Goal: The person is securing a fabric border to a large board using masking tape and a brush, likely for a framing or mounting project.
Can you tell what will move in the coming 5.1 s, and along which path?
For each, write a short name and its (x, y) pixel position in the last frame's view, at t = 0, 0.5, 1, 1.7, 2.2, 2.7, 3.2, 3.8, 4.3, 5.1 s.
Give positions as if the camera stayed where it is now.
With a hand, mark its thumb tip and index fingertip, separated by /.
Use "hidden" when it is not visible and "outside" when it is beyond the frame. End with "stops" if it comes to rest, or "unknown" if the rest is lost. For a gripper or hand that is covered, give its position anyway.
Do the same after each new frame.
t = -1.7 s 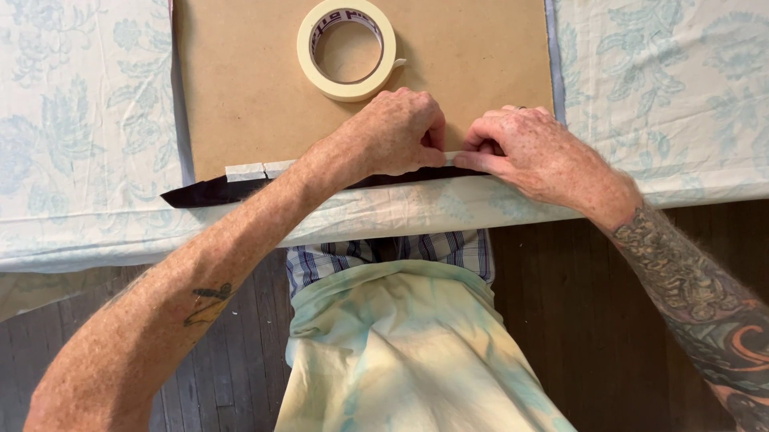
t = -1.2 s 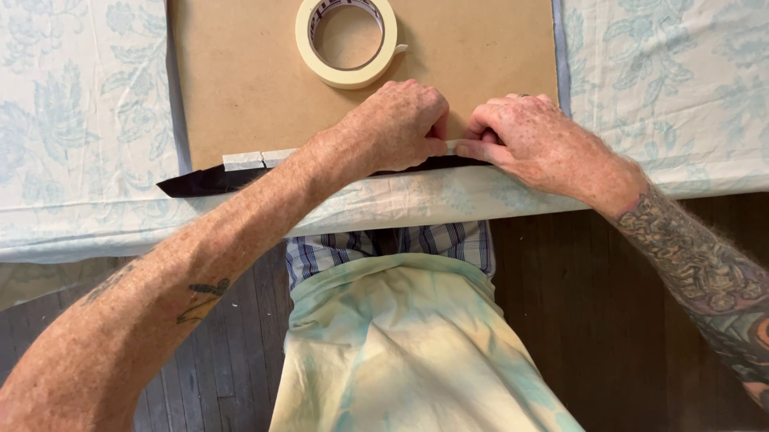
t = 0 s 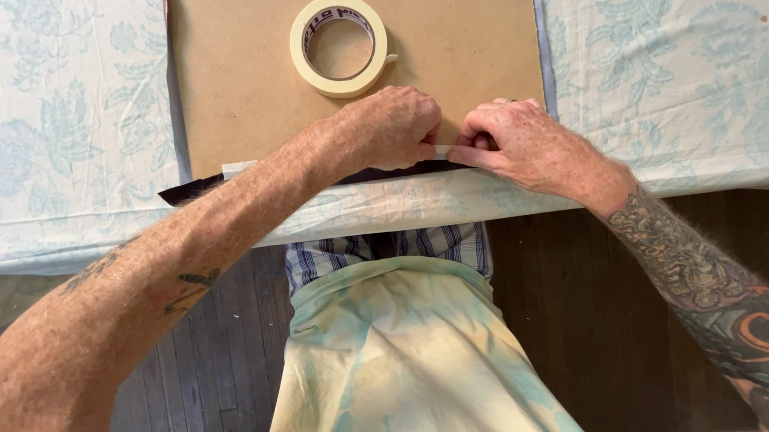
masking tape roll: (338, 47) (338, 47) (338, 47) (338, 47) (338, 47) (338, 47) (338, 47) (338, 47) (332, 38) (366, 40)
left hand: (427, 150)/(421, 155) (430, 149)/(416, 154) (427, 147)/(417, 151) (432, 153)/(431, 141) (428, 169)/(418, 110) (430, 169)/(414, 116) (431, 195)/(430, 140) (417, 161)/(401, 101) (355, 76)/(378, 31) (411, 67)/(415, 70)
right hand: (448, 156)/(469, 155) (446, 159)/(469, 153) (452, 154)/(466, 157) (443, 157)/(469, 160) (447, 161)/(474, 143) (458, 156)/(479, 141) (465, 176)/(455, 128) (476, 106)/(475, 57) (402, 82)/(393, 42) (428, 86)/(431, 84)

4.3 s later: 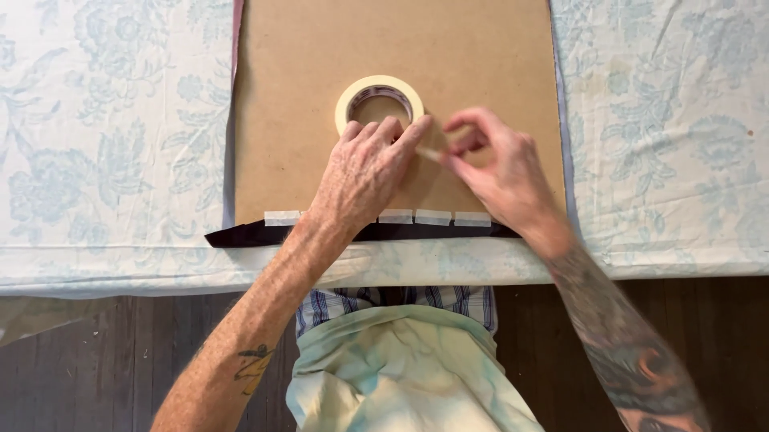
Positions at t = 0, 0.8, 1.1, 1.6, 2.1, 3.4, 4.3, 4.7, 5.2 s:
masking tape roll: (380, 115) (415, 127) (396, 124) (389, 133) stops
masking tape piece: (430, 155) hidden hidden hidden hidden (579, 243) (518, 227) (511, 226) (507, 224)
left hand: (397, 150)/(425, 118) (456, 157)/(458, 159) (445, 160)/(445, 148) (563, 304)/(552, 265) (519, 253)/(527, 257) (546, 291)/(571, 241) (545, 277)/(578, 246) stops
right hand: (441, 163)/(440, 132) (467, 172)/(471, 172) (402, 340)/(392, 320) (525, 295)/(559, 234) (562, 261)/(586, 228) (586, 249)/(590, 245) (511, 226)/(514, 206) (503, 222)/(515, 207) (503, 222)/(511, 205)

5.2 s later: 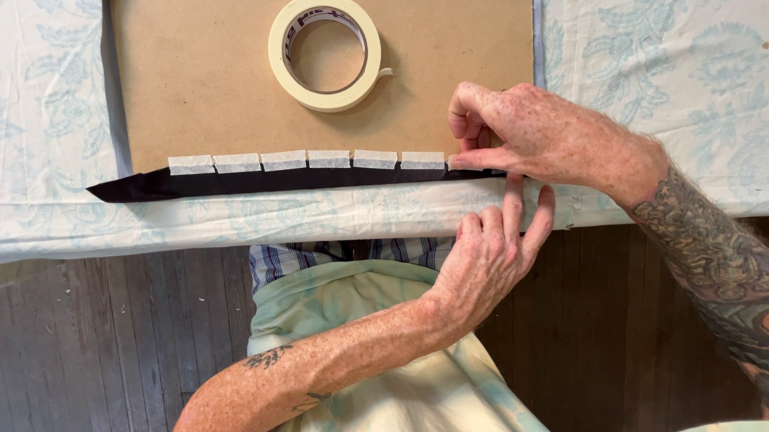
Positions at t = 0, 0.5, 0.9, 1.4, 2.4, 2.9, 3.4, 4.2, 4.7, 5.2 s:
dark fabric border: (324, 178) (325, 177) (325, 177) (329, 177) (329, 177) (327, 175) (325, 176) (324, 174) (324, 174) (377, 178)
left hand: (503, 226)/(544, 190) (502, 227)/(544, 189) (503, 226)/(545, 192) (506, 229)/(548, 190) (506, 226)/(545, 190) (502, 229)/(534, 206) (504, 229)/(532, 202) (507, 228)/(520, 220) (519, 228)/(521, 223) (445, 152)/(445, 154)
right hand: (457, 161)/(467, 139) (455, 162)/(465, 137) (457, 163)/(466, 136) (461, 166)/(472, 123) (489, 157)/(486, 101) (452, 163)/(447, 106) (450, 165)/(458, 101) (481, 170)/(488, 161) stops

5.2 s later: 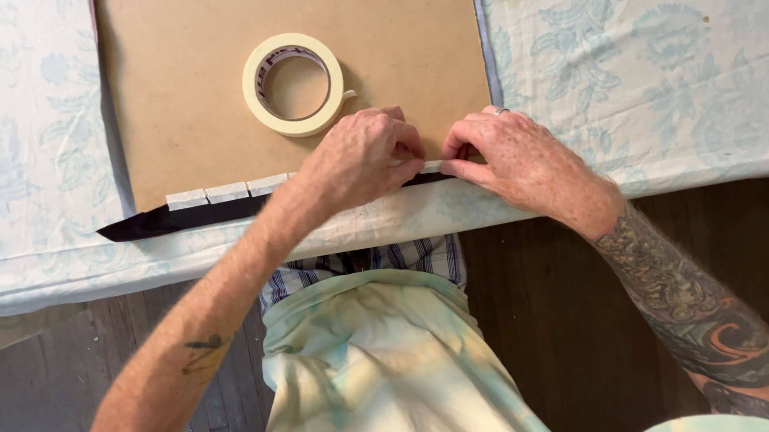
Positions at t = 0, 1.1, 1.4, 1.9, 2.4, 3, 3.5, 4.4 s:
left hand: (414, 159)/(416, 162) (415, 164)/(412, 167) (412, 159)/(411, 168) (407, 156)/(408, 164) (425, 161)/(420, 138) (424, 183)/(406, 120) (412, 108)/(421, 116) (429, 232)/(411, 158)
right hand: (446, 169)/(454, 166) (440, 169)/(459, 169) (437, 169)/(461, 169) (436, 168)/(461, 170) (436, 170)/(460, 172) (446, 170)/(463, 147) (459, 150)/(462, 138) (476, 167)/(442, 150)

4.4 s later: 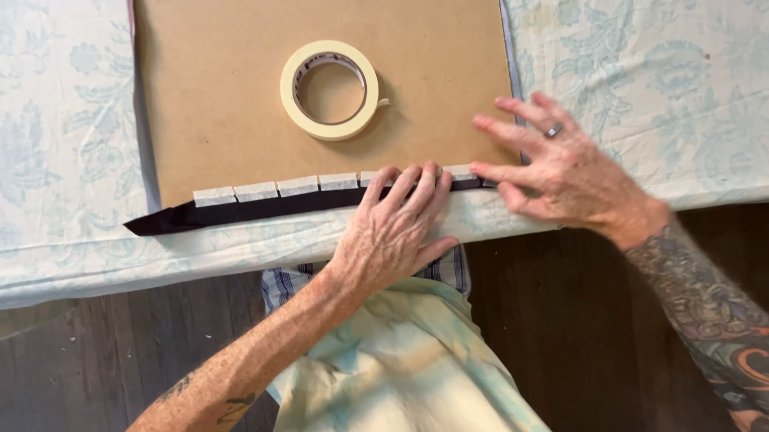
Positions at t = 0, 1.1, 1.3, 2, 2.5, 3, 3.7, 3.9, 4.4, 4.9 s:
masking tape roll: (329, 90) (332, 101) (328, 99) (327, 99) (316, 64) (323, 83) stops
masking tape piece: hidden (410, 129) (405, 127) (413, 126) (503, 167) (599, 212) (559, 137) (564, 137) (553, 152) (583, 108)
dark fabric border: (322, 202) (322, 202) (322, 202) (322, 202) (322, 202) (322, 202) (307, 205) (273, 208) (257, 211) (283, 207)
left hand: (455, 243)/(445, 172) (384, 139)/(385, 132) (378, 140)/(382, 132) (381, 126)/(383, 126) (363, 81)/(358, 80) (401, 119)/(390, 77) (507, 172)/(531, 158) (509, 159)/(518, 162) (517, 156)/(514, 157) (525, 178)/(523, 165)
right hand: (504, 184)/(472, 165) (399, 148)/(403, 114) (392, 147)/(399, 109) (384, 130)/(392, 118) (343, 210)/(341, 190) (574, 226)/(587, 209) (538, 191)/(588, 128) (538, 190)/(595, 128) (549, 183)/(576, 132) (547, 180)/(597, 99)

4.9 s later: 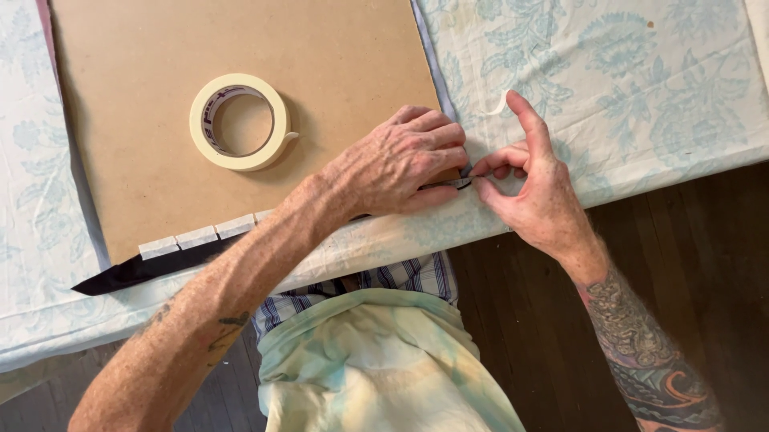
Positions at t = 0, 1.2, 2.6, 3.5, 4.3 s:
masking tape piece: (496, 107) (488, 102) (465, 146) (438, 178) (431, 183)
dark fabric border: (216, 248) (265, 231) (266, 232) (263, 237) (270, 235)
left hand: (454, 185)/(451, 171) (475, 260)/(462, 201) (478, 251)/(469, 202) (460, 237)/(472, 200) (498, 263)/(483, 198)
right hand: (476, 183)/(509, 95) (464, 177)/(495, 92) (476, 157)/(469, 143) (443, 176)/(435, 150) (437, 180)/(440, 155)

